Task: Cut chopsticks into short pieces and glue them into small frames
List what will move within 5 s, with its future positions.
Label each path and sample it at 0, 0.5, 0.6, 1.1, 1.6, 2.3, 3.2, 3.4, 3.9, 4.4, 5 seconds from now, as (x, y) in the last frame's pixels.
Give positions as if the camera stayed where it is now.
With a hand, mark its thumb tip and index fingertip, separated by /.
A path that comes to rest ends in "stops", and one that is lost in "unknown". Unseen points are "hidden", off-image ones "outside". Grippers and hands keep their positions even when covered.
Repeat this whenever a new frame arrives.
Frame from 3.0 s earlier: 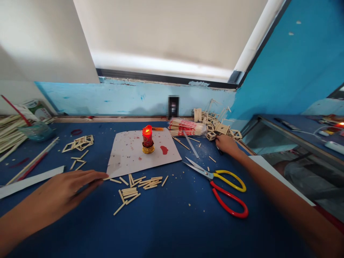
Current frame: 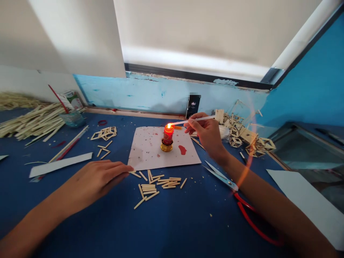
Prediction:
translucent hot glue stick: (192, 120) (193, 120) (192, 120) (193, 120) (193, 121) (193, 122) (193, 124) (193, 124) (201, 119) (230, 178) (229, 174)
short wooden chopstick piece: (132, 171) (133, 173) (132, 173) (132, 171) (132, 171) (132, 172) (125, 161) (124, 160) (125, 159) (189, 190) (189, 191)
short wooden chopstick piece: hidden hidden hidden hidden hidden hidden hidden hidden (127, 161) (192, 193) (193, 193)
left hand: (126, 174)/(134, 172) (126, 176)/(134, 175) (126, 176)/(134, 175) (127, 175)/(132, 173) (127, 175)/(133, 172) (126, 176)/(133, 172) (122, 164)/(124, 162) (121, 162)/(123, 163) (126, 165)/(125, 165) (194, 195)/(191, 195) (194, 193)/(190, 196)
right hand: (188, 119)/(188, 124) (190, 117)/(189, 126) (190, 117)/(188, 126) (189, 118)/(188, 125) (188, 119)/(188, 125) (187, 120)/(187, 124) (186, 123)/(187, 126) (187, 123)/(188, 126) (194, 118)/(191, 118) (213, 172)/(204, 174) (206, 168)/(201, 171)

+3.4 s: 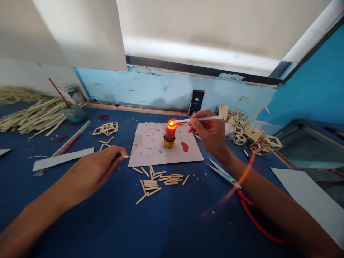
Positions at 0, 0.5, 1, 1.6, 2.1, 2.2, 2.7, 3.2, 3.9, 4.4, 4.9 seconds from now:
translucent hot glue stick: (197, 120) (206, 115) (236, 177) (234, 172) (233, 184) (233, 185) (242, 185) (239, 193) (240, 196) (240, 203) (239, 191)
short wooden chopstick piece: (126, 156) (127, 154) (192, 188) (191, 189) (196, 185) (197, 185) (195, 183) (199, 188) (199, 187) (199, 188) (198, 190)
short wooden chopstick piece: hidden (129, 157) (195, 190) (195, 191) (199, 183) (200, 183) (209, 174) (203, 182) (201, 183) (202, 185) (207, 181)
left hand: (123, 158)/(124, 158) (127, 161)/(127, 161) (197, 192)/(193, 192) (197, 191)/(192, 193) (207, 189)/(197, 188) (210, 190)/(198, 187) (205, 187)/(195, 188) (208, 197)/(200, 192) (208, 195)/(200, 192) (208, 197)/(200, 196) (205, 194)/(201, 187)
right hand: (191, 118)/(191, 122) (199, 113)/(196, 113) (218, 170)/(208, 171) (210, 165)/(204, 168) (200, 189)/(206, 181) (201, 188)/(206, 180) (207, 180)/(215, 175) (203, 188)/(208, 183) (202, 187)/(206, 186) (203, 190)/(204, 189) (205, 184)/(207, 178)

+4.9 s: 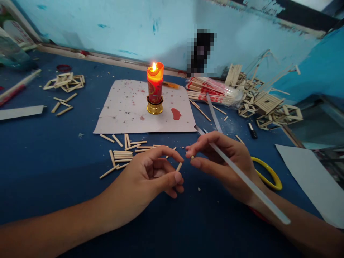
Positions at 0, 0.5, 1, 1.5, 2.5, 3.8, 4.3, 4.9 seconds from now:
translucent hot glue stick: (239, 173) (242, 172) (240, 174) (237, 177) (235, 185) (228, 186) (221, 172) (227, 38)
short wooden chopstick piece: (179, 168) (176, 172) (174, 174) (174, 174) (176, 175) (175, 178) (170, 167) (148, 127)
short wooden chopstick piece: (192, 157) (185, 159) (182, 163) (181, 164) (182, 166) (181, 169) (181, 156) (178, 154)
left hand: (187, 173)/(183, 163) (184, 168)/(177, 162) (183, 170)/(179, 160) (183, 172)/(180, 163) (186, 173)/(182, 165) (187, 175)/(178, 171) (181, 162)/(174, 151) (154, 127)/(152, 126)
right hand: (188, 161)/(194, 152) (196, 159)/(203, 149) (193, 163)/(197, 155) (192, 166)/(193, 161) (189, 169)/(192, 168) (185, 171)/(188, 168) (187, 159)/(187, 158) (196, 46)/(193, 51)

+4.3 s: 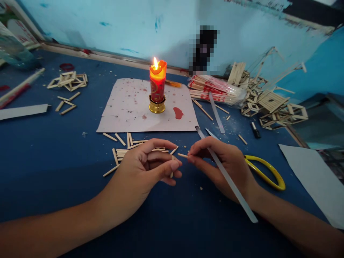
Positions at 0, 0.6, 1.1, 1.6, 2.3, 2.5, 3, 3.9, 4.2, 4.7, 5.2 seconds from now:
translucent hot glue stick: (224, 172) (232, 35) (196, 29) (199, 29) (201, 29) outside (202, 117) (191, 125) (194, 123) (208, 123) (205, 127)
short wooden chopstick piece: (172, 166) (150, 126) (157, 140) (157, 135) (156, 134) (154, 130) (155, 141) (157, 140) (157, 138) stops
left hand: (183, 161)/(176, 151) (157, 126)/(154, 125) (162, 139)/(159, 140) (166, 138)/(161, 137) (164, 135)/(160, 135) (161, 133)/(157, 131) (159, 146)/(156, 144) (162, 143)/(156, 145) (163, 138)/(156, 144) stops
right hand: (189, 159)/(190, 157) (199, 44)/(197, 49) (173, 42)/(174, 45) (175, 44)/(177, 47) (176, 46)/(178, 49) (184, 8)/(177, 12) (192, 114)/(191, 120) (179, 126)/(182, 127) (178, 126)/(182, 124) (181, 127)/(187, 123) (181, 133)/(186, 127)

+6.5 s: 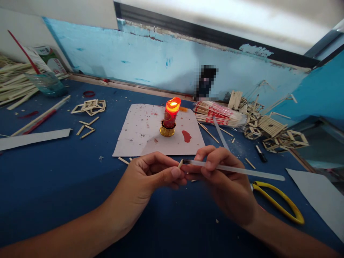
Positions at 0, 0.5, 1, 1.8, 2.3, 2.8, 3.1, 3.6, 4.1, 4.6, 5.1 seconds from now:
translucent hot glue stick: (233, 170) (265, 142) (217, 98) (218, 99) (219, 98) (221, 98) (224, 98) (239, 126) (214, 172) (210, 154) (210, 154)
short wooden chopstick piece: (180, 165) (177, 140) (166, 99) (166, 97) (165, 99) (167, 98) (167, 98) (146, 81) (169, 160) (187, 169) (182, 174)
short wooden chopstick piece: (194, 181) (194, 181) (194, 181) (194, 181) (194, 181) (194, 181) (194, 181) (194, 181) (194, 181) (200, 183) (206, 170)
left hand: (186, 167)/(182, 170) (181, 143)/(175, 145) (171, 99)/(167, 101) (173, 99)/(168, 100) (171, 100)/(168, 99) (172, 99)/(170, 100) (168, 99)/(167, 101) (148, 83)/(145, 85) (173, 164)/(162, 162) (191, 172)/(184, 168) (187, 175)/(184, 173)
right hand: (203, 168)/(209, 170) (202, 139)/(207, 137) (188, 103)/(187, 100) (189, 107)/(185, 105) (192, 104)/(186, 105) (191, 105)/(185, 106) (195, 105)/(188, 106) (213, 114)/(205, 117) (212, 158)/(201, 159) (200, 183)/(201, 185) (211, 171)/(211, 169)

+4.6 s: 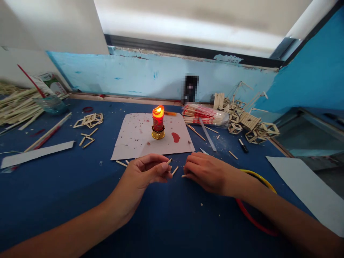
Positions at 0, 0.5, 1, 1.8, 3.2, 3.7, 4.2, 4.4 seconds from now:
short wooden chopstick piece: (186, 176) (177, 159) (173, 159) (170, 164) (172, 163) (171, 164) stops
left hand: (171, 164)/(168, 162) (166, 165)/(166, 166) (163, 161)/(165, 164) (164, 163)/(163, 164) (169, 167)/(165, 165) (172, 168)/(169, 168) (173, 168)/(169, 171) (173, 168)/(170, 171)
right hand: (187, 176)/(189, 178) (182, 159)/(184, 159) (176, 164)/(174, 160) (171, 171)/(172, 166) (173, 174)/(177, 165) (171, 173)/(173, 165) (169, 176)/(175, 167) (170, 178)/(175, 169)

